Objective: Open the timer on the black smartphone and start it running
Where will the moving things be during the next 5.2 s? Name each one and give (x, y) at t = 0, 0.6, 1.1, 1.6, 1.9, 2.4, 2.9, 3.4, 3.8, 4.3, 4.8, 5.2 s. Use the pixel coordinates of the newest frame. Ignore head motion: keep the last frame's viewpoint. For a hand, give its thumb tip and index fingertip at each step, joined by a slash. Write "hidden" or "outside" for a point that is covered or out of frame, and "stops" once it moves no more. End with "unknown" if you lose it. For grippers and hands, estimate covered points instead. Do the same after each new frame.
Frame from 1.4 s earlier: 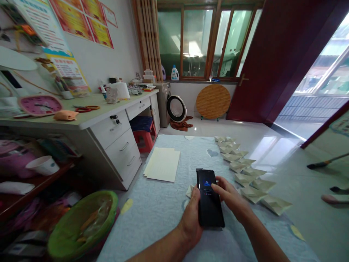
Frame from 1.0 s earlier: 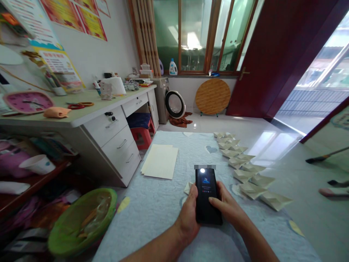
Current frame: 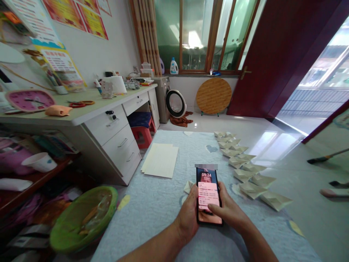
right hand: (208, 206)/(209, 186) (207, 201)/(207, 186) (213, 183)/(206, 185) (210, 197)/(207, 185) (208, 203)/(207, 185) (207, 202)/(207, 185) (208, 202)/(207, 186) (209, 204)/(208, 184) (211, 205)/(208, 182) (210, 205)/(208, 182) (209, 203)/(207, 182) (208, 203)/(207, 182)

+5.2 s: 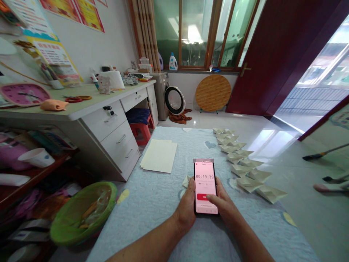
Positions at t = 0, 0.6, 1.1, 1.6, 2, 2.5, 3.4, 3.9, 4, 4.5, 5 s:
left hand: (193, 178)/(207, 175) (193, 178)/(207, 175) (195, 179)/(207, 176) (213, 200)/(207, 177) (206, 188)/(205, 177) (201, 182)/(206, 178) (198, 179)/(209, 180) stops
right hand: (206, 196)/(205, 177) (206, 196)/(205, 177) (208, 197)/(206, 177) (215, 192)/(209, 176) (214, 192)/(209, 175) (211, 193)/(207, 176) stops

